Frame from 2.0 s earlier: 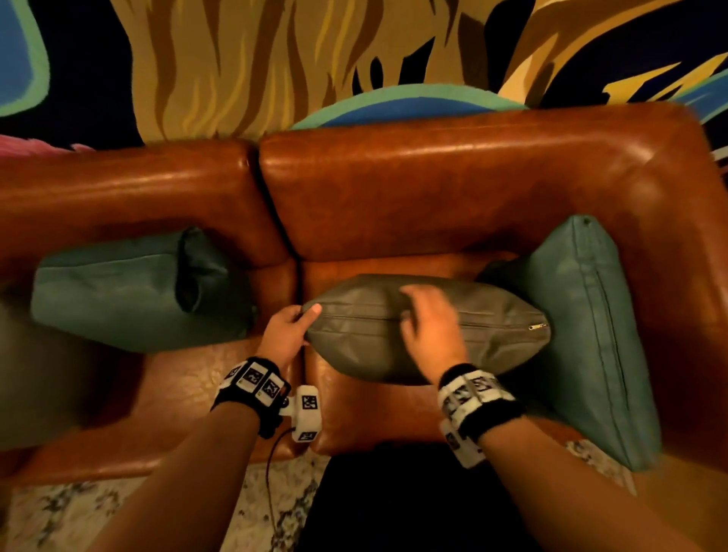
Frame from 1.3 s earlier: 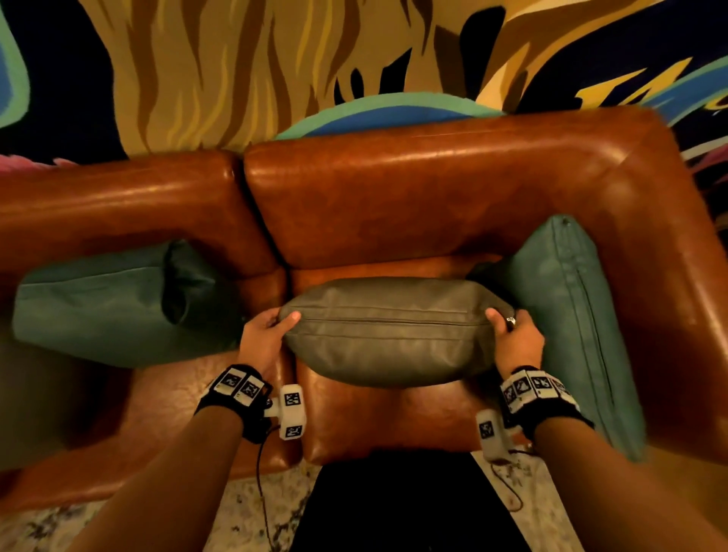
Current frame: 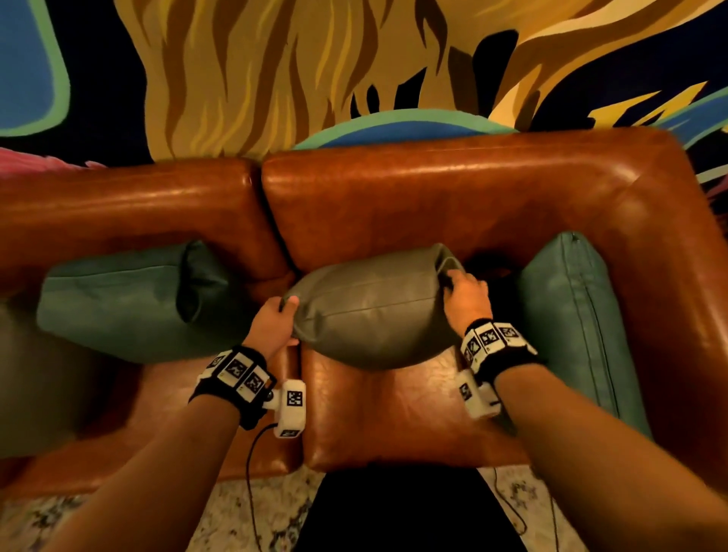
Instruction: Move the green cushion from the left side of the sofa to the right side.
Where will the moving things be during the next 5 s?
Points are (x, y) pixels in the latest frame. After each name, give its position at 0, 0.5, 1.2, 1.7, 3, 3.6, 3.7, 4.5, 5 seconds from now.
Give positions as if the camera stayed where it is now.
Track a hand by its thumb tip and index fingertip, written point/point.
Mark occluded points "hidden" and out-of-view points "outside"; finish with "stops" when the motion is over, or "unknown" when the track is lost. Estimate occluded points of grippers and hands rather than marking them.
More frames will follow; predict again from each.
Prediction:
gray cushion: (375, 307) (394, 305) (427, 305) (392, 303) (415, 335) (384, 318) (384, 314) (360, 298) (376, 303)
left hand: (298, 293)/(296, 306) (304, 284)/(292, 312) (330, 285)/(324, 289) (308, 282)/(303, 293) (327, 309)/(306, 303) (265, 253)/(264, 293) (278, 239)/(275, 282) (273, 279)/(257, 294) (261, 369)/(258, 376)
right hand: (450, 289)/(449, 276) (494, 292)/(491, 284) (334, 305)/(329, 273) (487, 275)/(504, 279) (514, 326)/(517, 334) (518, 295)/(516, 306) (509, 301)/(513, 306) (455, 287)/(452, 300) (433, 233)/(440, 239)

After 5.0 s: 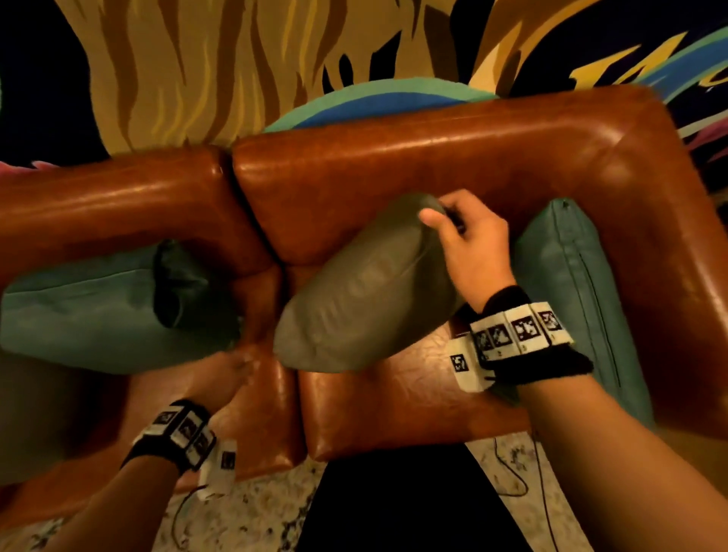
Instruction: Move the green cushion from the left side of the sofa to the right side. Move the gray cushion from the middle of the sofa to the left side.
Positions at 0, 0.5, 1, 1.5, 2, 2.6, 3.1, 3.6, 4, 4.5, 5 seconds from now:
gray cushion: (370, 290) (418, 305) (439, 328) (398, 299) (404, 297) (428, 255) (430, 254) (426, 263) (419, 267) (389, 268) hidden
left hand: (254, 369)/(252, 377) (352, 323)/(347, 310) (393, 313)/(393, 299) (376, 277)/(386, 268) (314, 349)/(312, 339) (308, 261)/(308, 268) (316, 252)/(313, 256) (320, 275)/(318, 275) (309, 270)/(310, 270) (70, 338)/(71, 330) outside
right hand: (425, 210)/(432, 215) (387, 415)/(387, 401) (477, 341)/(470, 322) (428, 321)/(438, 316) (491, 249)/(495, 264) (520, 228)/(537, 236) (534, 220)/(543, 218) (426, 279)/(426, 246) (479, 255)/(494, 227) (182, 283)/(186, 240) outside

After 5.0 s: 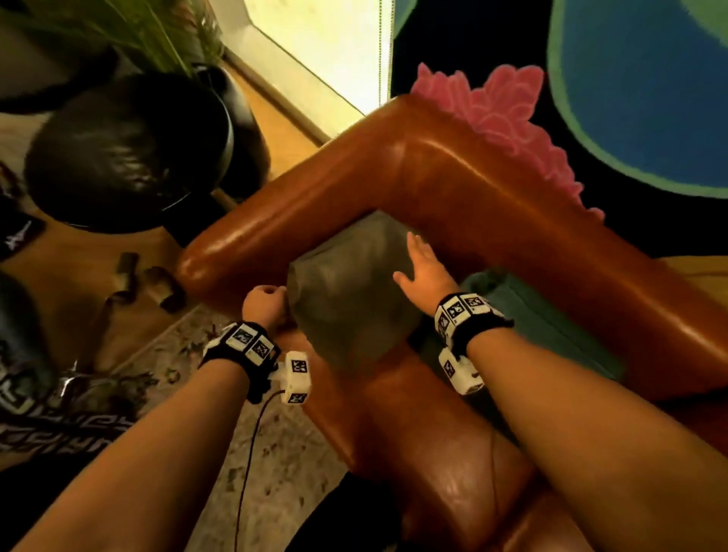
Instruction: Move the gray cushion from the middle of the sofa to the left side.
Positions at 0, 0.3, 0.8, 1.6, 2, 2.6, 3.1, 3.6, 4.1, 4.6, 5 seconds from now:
gray cushion: (350, 290) (346, 282) (349, 300) (348, 309) (337, 295) (343, 288) (343, 289) (351, 283) (348, 282) (345, 281) (360, 295)
left hand: (288, 290)/(287, 298) (296, 261)/(311, 283) (308, 317)/(304, 323) (277, 335)/(264, 337) (259, 319)/(256, 322) (255, 317)/(253, 321) (263, 307)/(264, 312) (276, 315)/(271, 318) (261, 315)/(267, 327) (254, 336)/(269, 333) (268, 343)/(274, 338)
right hand: (396, 273)/(412, 235) (369, 211)/(395, 213) (366, 268)/(394, 248) (400, 275)/(423, 259) (387, 262)/(390, 249) (411, 237)/(418, 229) (415, 236)/(408, 220) (358, 274)/(353, 249) (426, 224)/(433, 225) (429, 203)/(442, 206) (457, 233)/(461, 224)

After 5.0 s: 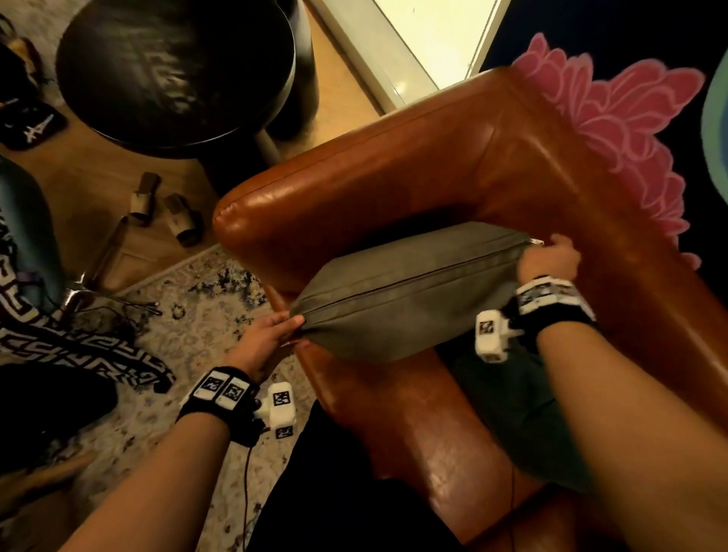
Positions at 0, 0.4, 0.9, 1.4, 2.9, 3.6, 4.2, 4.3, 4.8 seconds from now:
gray cushion: (412, 291) (414, 285) (408, 272) (411, 277) (425, 267) (403, 272) (418, 255) (339, 272) (407, 274)
left hand: (301, 320)/(308, 316) (308, 334)/(306, 327) (310, 291)/(306, 294) (295, 296)/(297, 299) (318, 271)/(312, 287) (316, 268)/(313, 288) (412, 204)/(400, 210) (459, 213)/(449, 219) (294, 285)/(302, 296)
right hand: (534, 247)/(538, 237) (356, 305)/(354, 278) (511, 236)/(507, 246) (512, 225)/(519, 234) (368, 256)/(360, 229) (501, 213)/(507, 220) (441, 274)/(463, 187) (425, 273)/(445, 204) (521, 227)/(527, 227)

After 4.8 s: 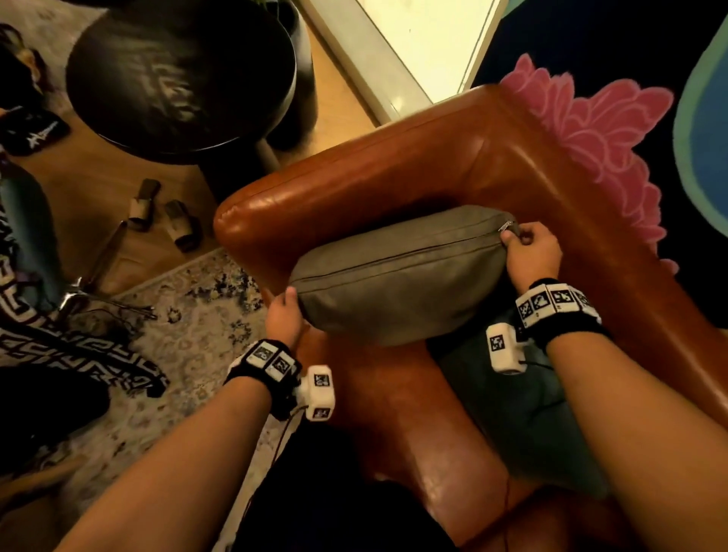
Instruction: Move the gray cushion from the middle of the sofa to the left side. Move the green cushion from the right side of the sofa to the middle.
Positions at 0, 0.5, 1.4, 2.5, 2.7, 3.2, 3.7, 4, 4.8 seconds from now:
gray cushion: (400, 275) (390, 272) (382, 269) (401, 281) (397, 282) (406, 281) (384, 281) (393, 267) (418, 289)
left hand: (291, 286)/(299, 297) (275, 308)/(273, 311) (314, 310)/(323, 315) (309, 279)/(304, 294) (317, 284)/(304, 301) (306, 286)/(308, 295) (284, 269)/(296, 292) (269, 260)/(286, 277) (328, 302)/(330, 296)
right hand: (508, 231)/(513, 231) (501, 216)/(505, 216) (443, 216)/(444, 215) (489, 243)/(491, 239) (425, 259)/(442, 226) (318, 321)/(325, 284) (468, 233)/(495, 220) (491, 217)/(494, 227) (341, 379)/(341, 369)

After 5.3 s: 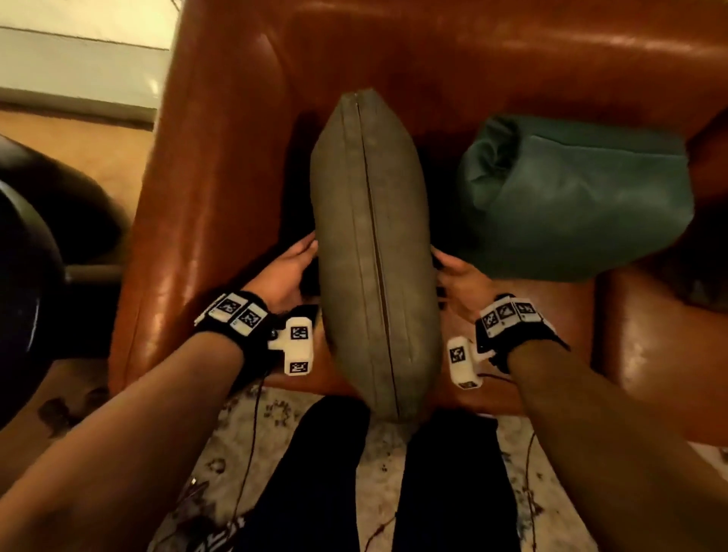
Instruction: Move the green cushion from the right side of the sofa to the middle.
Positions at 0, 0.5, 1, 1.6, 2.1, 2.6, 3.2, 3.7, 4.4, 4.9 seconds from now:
gray cushion: (375, 253) (361, 243) (365, 241) (348, 230) (353, 246) (372, 207) stops
green cushion: (572, 199) (572, 199) (572, 199) (572, 199) (572, 199) (613, 238) (616, 277) (636, 284) (623, 255) (671, 260)
left hand: (321, 240)/(328, 230) (295, 235)/(298, 234) (341, 371)/(335, 360) (316, 385)/(322, 382) (296, 361)/(300, 371) (571, 197)/(523, 219) (553, 267)/(500, 242) (534, 225)/(523, 208) (482, 237)/(478, 236) (513, 210)/(516, 208)
right hand: (420, 266)/(422, 245) (407, 260)/(415, 226) (359, 333)/(325, 319) (353, 73)/(358, 50) (517, 80)/(513, 73) (655, 233)/(644, 240) (671, 307)/(650, 273) (711, 307)/(679, 299) (712, 282)/(712, 272) outside/(723, 284)

